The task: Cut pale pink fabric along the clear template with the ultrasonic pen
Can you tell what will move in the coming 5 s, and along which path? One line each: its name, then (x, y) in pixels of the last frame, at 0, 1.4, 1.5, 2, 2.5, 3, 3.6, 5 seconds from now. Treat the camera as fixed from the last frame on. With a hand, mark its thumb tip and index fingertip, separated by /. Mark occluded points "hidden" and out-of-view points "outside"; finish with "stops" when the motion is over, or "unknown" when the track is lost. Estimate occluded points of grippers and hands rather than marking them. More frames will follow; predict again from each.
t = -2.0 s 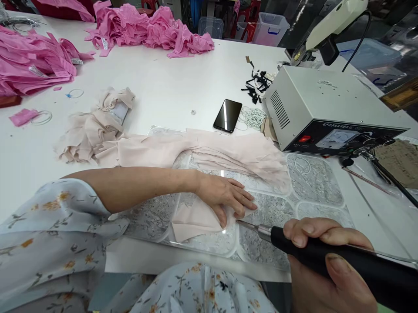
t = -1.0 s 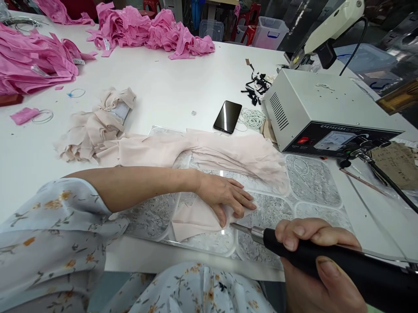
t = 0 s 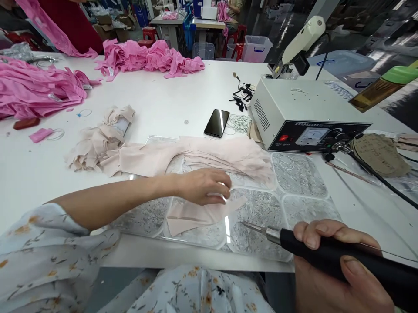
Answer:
black ultrasonic cutting pen: (349, 256) (386, 272) (379, 269) (353, 257) (342, 252) (324, 237) (325, 234) (315, 231)
single pale pink fabric piece: (202, 212) (228, 218) (227, 218) (222, 216) (220, 216) (219, 216) (219, 213) (220, 212)
left hand: (223, 205)/(222, 205) (220, 219)/(227, 210) (219, 220)/(227, 211) (213, 216)/(220, 206) (211, 213)/(218, 204) (216, 205)/(235, 204) (215, 204)/(231, 201) (217, 202)/(230, 197)
right hand: (346, 255)/(344, 242) (358, 253)/(356, 240) (346, 248)/(346, 235) (322, 238)/(323, 226) (311, 232)/(312, 221) (296, 216)/(298, 207) stops

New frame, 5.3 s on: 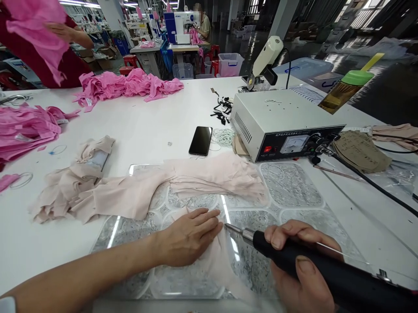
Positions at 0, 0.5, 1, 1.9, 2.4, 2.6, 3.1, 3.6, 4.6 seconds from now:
black ultrasonic cutting pen: (323, 270) (312, 259) (314, 259) (310, 259) (310, 259) (307, 257) (326, 264) (341, 281) (331, 265)
left hand: (211, 238)/(224, 227) (211, 238)/(224, 228) (211, 239)/(223, 229) (210, 239)/(223, 230) (210, 239)/(224, 230) (211, 239)/(223, 230) (211, 239)/(224, 229) (211, 241)/(226, 232) (211, 245)/(227, 235)
right hand: (301, 251)/(304, 243) (289, 238)/(295, 231) (289, 238)/(295, 231) (284, 239)/(291, 236) (284, 238)/(291, 233) (280, 236)/(287, 231) (296, 241)/(300, 236) (313, 262)/(310, 252) (299, 245)/(302, 236)

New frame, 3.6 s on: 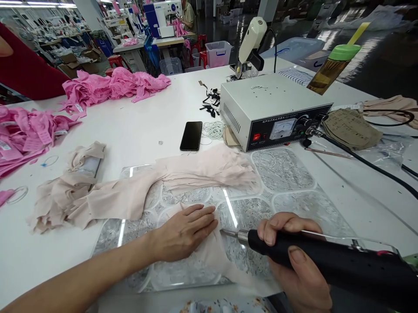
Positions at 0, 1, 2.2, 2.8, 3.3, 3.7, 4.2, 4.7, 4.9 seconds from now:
black ultrasonic cutting pen: (318, 256) (309, 243) (310, 244) (320, 247) (342, 275) (346, 281) (323, 256) stops
single pale pink fabric piece: (212, 243) (210, 244) (212, 244) (213, 246) (214, 249) (217, 253) (216, 253) (218, 258) (218, 256)
left hand: (205, 233)/(220, 223) (206, 237)/(221, 226) (208, 238)/(222, 227) (207, 238)/(222, 227) (210, 240)/(220, 228) (213, 244)/(224, 231) (212, 245)/(223, 232) (217, 250)/(225, 240) (216, 249)/(226, 233)
right hand: (294, 242)/(291, 233) (281, 228)/(283, 218) (286, 233)/(283, 220) (291, 235)/(291, 226) (309, 257)/(303, 245) (311, 261)/(308, 247) (281, 233)/(290, 220) stops

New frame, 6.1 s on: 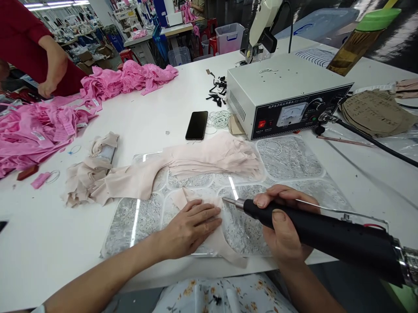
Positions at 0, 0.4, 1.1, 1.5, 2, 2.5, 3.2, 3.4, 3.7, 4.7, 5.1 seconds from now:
black ultrasonic cutting pen: (312, 232) (311, 232) (311, 230) (321, 229) (312, 226) (311, 226) (310, 226) (310, 225) (310, 224) (309, 236) (306, 237)
right hand: (274, 209)/(286, 197) (273, 209)/(285, 197) (273, 208)/(284, 196) (287, 208)/(294, 198) (277, 206)/(286, 196) (276, 206)/(284, 198) (275, 205)/(282, 196) (275, 204)/(283, 195) (275, 204)/(282, 194) (286, 224)/(285, 215) (280, 225)/(280, 218)

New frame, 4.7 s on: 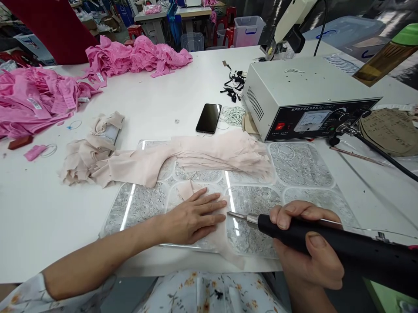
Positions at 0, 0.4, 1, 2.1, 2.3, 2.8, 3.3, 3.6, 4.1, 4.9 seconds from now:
black ultrasonic cutting pen: (336, 245) (335, 246) (341, 244) (343, 248) (338, 258) (334, 261) (335, 261) (357, 274) (348, 277) (339, 273)
single pale pink fabric piece: (219, 228) (218, 229) (218, 228) (217, 230) (216, 231) (216, 231) (216, 232) (208, 216) (213, 206) (213, 210)
right hand: (309, 230)/(308, 221) (303, 230)/(304, 224) (302, 221)/(309, 214) (307, 226)/(311, 216) (310, 240)/(310, 228) (303, 242)/(303, 232) (301, 240)/(304, 234) (330, 258)/(324, 244) (319, 264)/(313, 250) (316, 266)/(311, 252)

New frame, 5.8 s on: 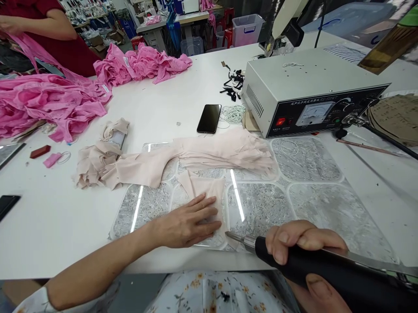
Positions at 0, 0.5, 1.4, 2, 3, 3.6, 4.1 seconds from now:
black ultrasonic cutting pen: (338, 272) (337, 273) (323, 239) (302, 222) (304, 220) (302, 220) (316, 223)
single pale pink fabric piece: (217, 206) (218, 206) (214, 198) (213, 194) (212, 194) (208, 193) (207, 192)
left hand: (210, 235)/(221, 226) (211, 235)/(221, 224) (210, 233)/(219, 227) (210, 233)/(218, 227) (214, 219)/(220, 221) (220, 224)/(216, 224) (220, 223)/(216, 224)
right hand: (316, 272)/(308, 251) (316, 270)/(309, 251) (276, 215)/(288, 202) (261, 201)/(274, 191) (263, 199)/(275, 188) (263, 198)/(274, 188) (275, 202)/(283, 193)

